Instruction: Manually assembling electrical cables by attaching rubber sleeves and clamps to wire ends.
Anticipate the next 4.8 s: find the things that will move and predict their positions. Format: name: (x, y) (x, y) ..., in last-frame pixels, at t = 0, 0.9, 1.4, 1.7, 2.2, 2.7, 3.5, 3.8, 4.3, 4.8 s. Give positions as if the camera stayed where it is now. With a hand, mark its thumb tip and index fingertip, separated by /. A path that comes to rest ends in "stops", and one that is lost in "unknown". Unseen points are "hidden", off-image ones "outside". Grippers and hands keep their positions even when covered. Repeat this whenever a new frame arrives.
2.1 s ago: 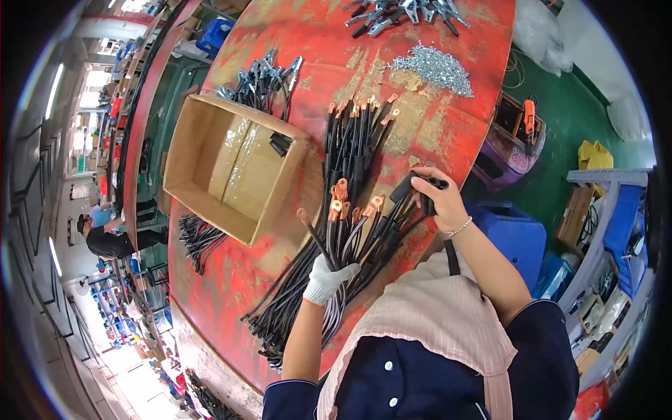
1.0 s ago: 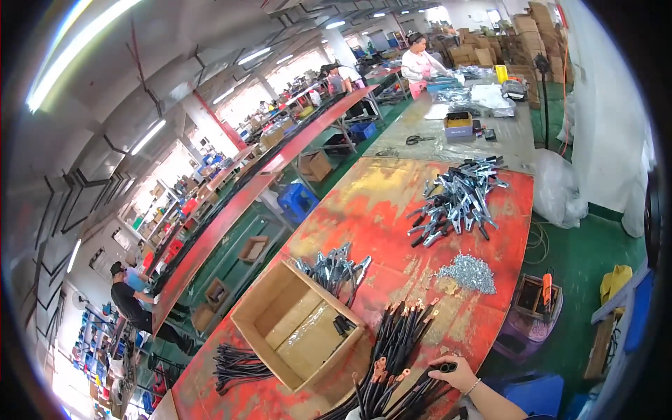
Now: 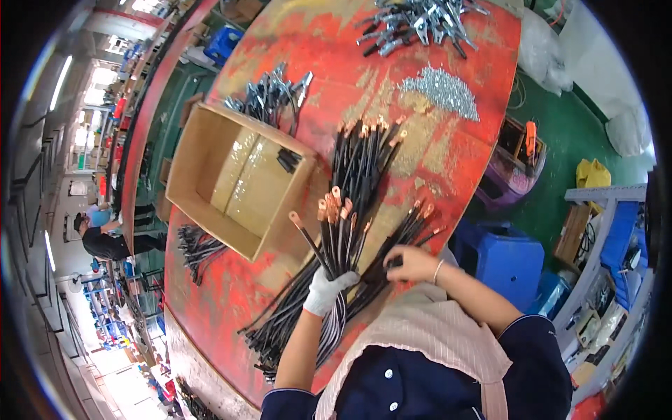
bundle of black cables with copper lugs: (338, 268) (352, 274) (344, 270) (339, 271) (345, 271) (350, 274) (336, 276) (344, 275) (346, 276) (350, 277)
handful of black rubber sleeves: (394, 262) (423, 217) (396, 253) (395, 257) (423, 216) (411, 209) (420, 238) (402, 192) (390, 169) (385, 235)
left hand: (354, 276)/(352, 266) (367, 279)/(359, 264) (358, 271)/(351, 262) (351, 271)/(349, 263) (358, 273)/(355, 265) (364, 275)/(359, 266) (349, 274)/(345, 259) (357, 277)/(349, 262) (360, 280)/(351, 266) (363, 279)/(356, 268)
right hand: (387, 277)/(388, 265) (417, 210)/(414, 200) (384, 260)/(386, 248) (389, 268)/(394, 253) (411, 217)/(411, 206) (395, 211)/(402, 193) (413, 249)/(407, 233) (387, 202)/(381, 180) (369, 179)/(373, 160) (371, 252)/(367, 238)

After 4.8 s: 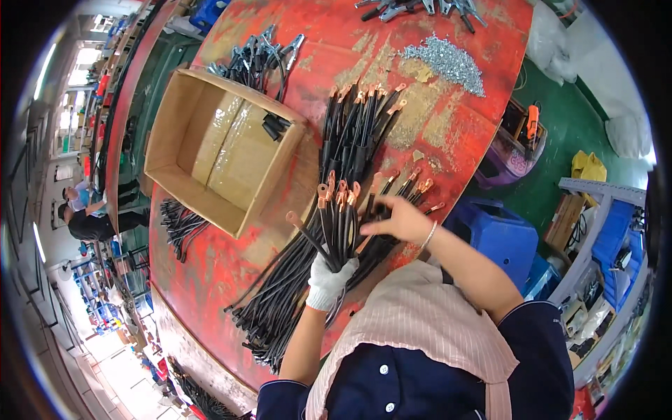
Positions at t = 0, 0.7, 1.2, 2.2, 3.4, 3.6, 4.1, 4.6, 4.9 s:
bundle of black cables with copper lugs: (340, 257) (346, 263) (347, 264) (348, 262) (338, 286) (344, 284) (350, 287) stops
handful of black rubber sleeves: (380, 213) (409, 192) (379, 158) (396, 207) hidden hidden hidden hidden hidden
left hand: (355, 260)/(347, 247) (356, 259)/(347, 249) (358, 261)/(349, 252) (360, 263)/(354, 253) (393, 243)/(387, 230) (393, 242)/(389, 228) (387, 239)/(390, 225) stops
right hand: (364, 232)/(360, 216) (399, 200)/(397, 183) (378, 153)/(381, 143) (392, 226)/(385, 207) (281, 127)/(279, 128) (296, 123)/(299, 121) (289, 127)/(284, 131) (261, 121)/(253, 108) (286, 126)/(279, 114)

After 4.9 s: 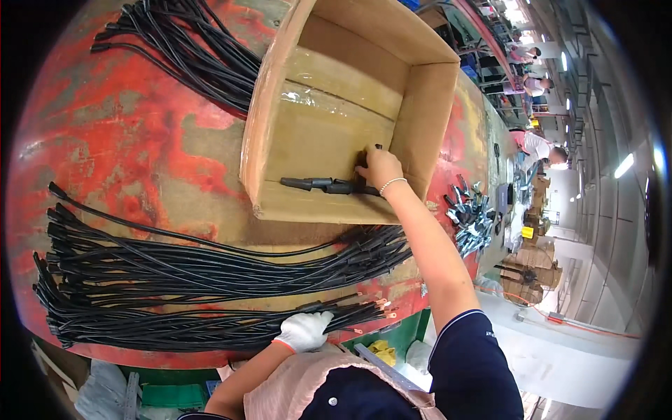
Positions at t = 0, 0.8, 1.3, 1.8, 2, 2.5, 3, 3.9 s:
bundle of black cables with copper lugs: (236, 329) (234, 328) (308, 329) (319, 338) (318, 339) (309, 334) stops
handful of black rubber sleeves: (370, 159) (376, 158) (437, 329) (412, 330) (425, 339) (340, 341) (396, 329) (318, 342)
left hand: (325, 329)/(326, 319) (326, 333)/(324, 318) (328, 340)/(327, 323) (324, 352)/(326, 333) (324, 353)/(325, 333) (322, 336)/(317, 325) (317, 346)/(313, 335) (322, 336)/(318, 324)
right hand: (361, 168)/(371, 157) (376, 162)/(375, 154) (440, 323)/(440, 310) (419, 324)/(418, 318) (422, 338)/(425, 325) (330, 352)/(335, 332) (404, 324)/(401, 311) (309, 351)/(311, 331)

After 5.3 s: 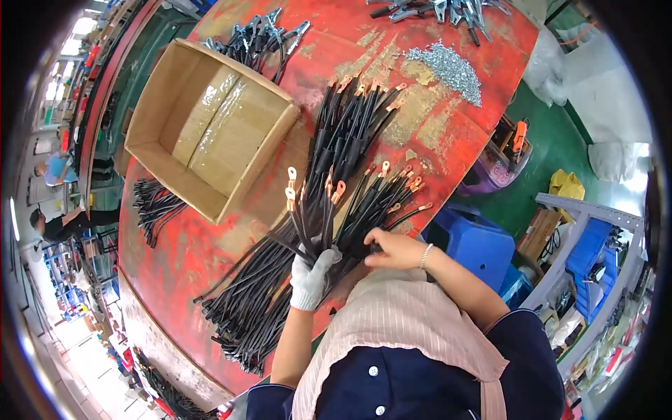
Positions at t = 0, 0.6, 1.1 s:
handful of black rubber sleeves: (375, 248) (382, 173) (374, 196)
left hand: (332, 254)/(326, 241) (343, 260)/(339, 249) (340, 259)/(336, 248)
right hand: (371, 263)/(372, 241) (387, 169)/(382, 154) (373, 205)/(368, 180)

